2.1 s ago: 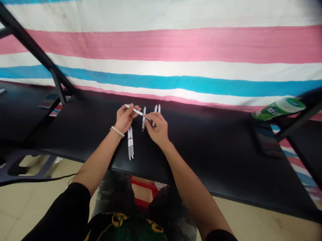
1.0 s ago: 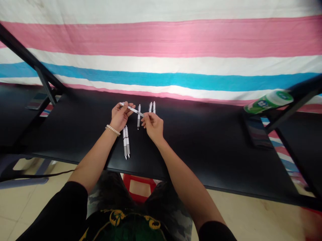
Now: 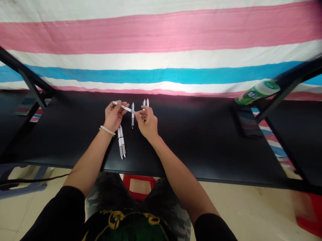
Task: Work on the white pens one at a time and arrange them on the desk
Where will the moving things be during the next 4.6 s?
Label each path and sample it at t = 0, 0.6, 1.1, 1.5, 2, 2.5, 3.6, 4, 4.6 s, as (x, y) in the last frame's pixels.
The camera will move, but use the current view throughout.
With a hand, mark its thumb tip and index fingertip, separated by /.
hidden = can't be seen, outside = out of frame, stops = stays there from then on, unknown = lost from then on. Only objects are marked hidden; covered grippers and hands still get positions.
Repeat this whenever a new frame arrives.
white pen with grey grip: (126, 108) (125, 109) (126, 109) (118, 111) (115, 115) (117, 116) (140, 106) (140, 108) (145, 108)
white pen with grey grip: (133, 115) (133, 115) (133, 115) (133, 115) (133, 115) (133, 115) (133, 115) (133, 113) (140, 110)
white pen with grey grip: (144, 104) (144, 104) (144, 104) (144, 104) (144, 104) (144, 104) (144, 104) (143, 107) (150, 109)
left hand: (121, 101)/(120, 103) (121, 100)/(120, 103) (122, 102)/(120, 104) (105, 97)/(110, 101) (96, 99)/(107, 105) (102, 101)/(106, 108) (112, 96)/(120, 96) (120, 104)/(119, 103) (117, 104)/(115, 104)
right hand: (137, 113)/(140, 107) (136, 115)/(139, 109) (138, 115)/(137, 111) (140, 111)/(142, 110) (142, 109)/(142, 113) (141, 110)/(142, 114) (135, 120)/(133, 119) (130, 123)/(128, 119) (124, 140)/(122, 136)

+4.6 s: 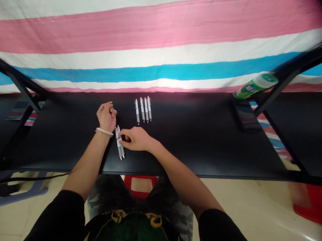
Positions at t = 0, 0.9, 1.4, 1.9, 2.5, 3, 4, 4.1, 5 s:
white pen with grey grip: (121, 142) (123, 142) (129, 120) (128, 112) (126, 110) stops
left hand: (113, 104)/(112, 104) (116, 105)/(111, 108) (116, 102)/(109, 111) (122, 102)/(126, 101) (118, 101)/(119, 102) (117, 100)/(118, 102) (115, 99)/(117, 101) (113, 98)/(114, 100) (117, 100)/(119, 101)
right hand: (122, 140)/(120, 137) (123, 146)/(124, 146) (129, 126)/(128, 125) (133, 116)/(131, 114) (133, 115)/(133, 109) (135, 114)/(137, 109) (135, 113)/(134, 115) stops

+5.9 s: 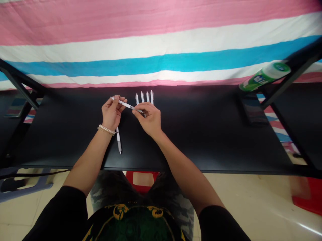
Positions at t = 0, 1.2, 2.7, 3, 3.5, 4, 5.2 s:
white pen with grey grip: (126, 105) (127, 105) (125, 105) (125, 105) (126, 106) (126, 105) (116, 115)
left hand: (118, 95)/(120, 97) (119, 95)/(120, 97) (118, 95)/(119, 97) (118, 95)/(119, 98) (118, 95)/(119, 98) (120, 96)/(121, 98) (102, 97)/(106, 103)
right hand: (134, 110)/(134, 109) (136, 109)/(138, 101) (137, 110)/(138, 103) (135, 112)/(137, 104) (136, 112)/(136, 103) (136, 112)/(136, 105) (140, 107)/(141, 105)

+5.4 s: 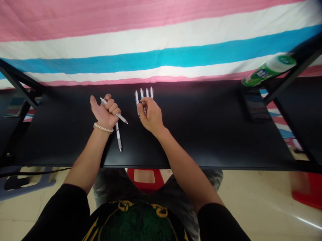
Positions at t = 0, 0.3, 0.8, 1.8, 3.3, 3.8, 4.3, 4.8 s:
white pen with grey grip: (115, 111) (116, 113) (113, 111) (114, 112) (131, 104) stops
white pen with grey grip: (119, 137) (119, 137) (119, 137) (119, 137) (119, 137) (124, 109) (124, 101) (125, 102)
left hand: (91, 95)/(105, 100) (101, 95)/(105, 101) (86, 95)/(104, 98) (97, 94)/(106, 97) (99, 92)/(103, 99) (102, 94)/(104, 96) (119, 94)/(121, 96) (121, 94)/(121, 98)
right hand: (139, 104)/(140, 102) (139, 104)/(140, 103) (139, 105)/(139, 105) (138, 105)/(138, 107) (123, 131)/(121, 125) (130, 120)/(127, 119) (136, 104)/(134, 106) (137, 105)/(135, 100)

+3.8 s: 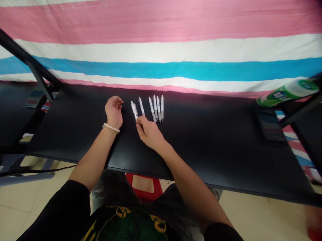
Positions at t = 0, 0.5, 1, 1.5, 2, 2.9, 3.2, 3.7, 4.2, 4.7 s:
white pen with grey grip: (135, 113) (137, 106) stops
left hand: (115, 96)/(117, 98) (132, 98)/(133, 100) stops
right hand: (138, 125)/(136, 123) (148, 110)/(144, 112) (148, 111)/(146, 106) (147, 113)/(152, 106) (151, 110)/(151, 108) (147, 114)/(146, 113) (149, 114)/(145, 112) (147, 115)/(157, 101) (149, 112)/(155, 102) (148, 115)/(154, 101)

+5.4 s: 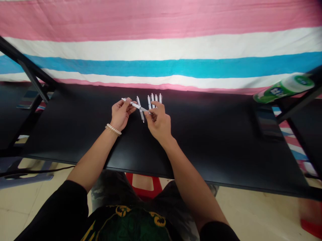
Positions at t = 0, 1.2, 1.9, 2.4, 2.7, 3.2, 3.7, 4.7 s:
white pen with grey grip: (136, 106) (136, 106) (123, 114) (124, 113) (125, 116) (125, 111) (125, 114) (125, 114)
left hand: (131, 97)/(131, 101) (132, 97)/(133, 101) (110, 96)/(116, 109) (111, 95)/(118, 109) (112, 95)/(117, 109) (107, 94)/(118, 107) (111, 95)/(118, 109) (115, 97)/(119, 110)
right hand: (146, 113)/(150, 101) (145, 114)/(145, 104) (143, 114)/(144, 108) (143, 115)/(143, 111) (143, 115)/(143, 112) (140, 117)/(142, 112) (133, 123)/(135, 114) (133, 123)/(136, 114)

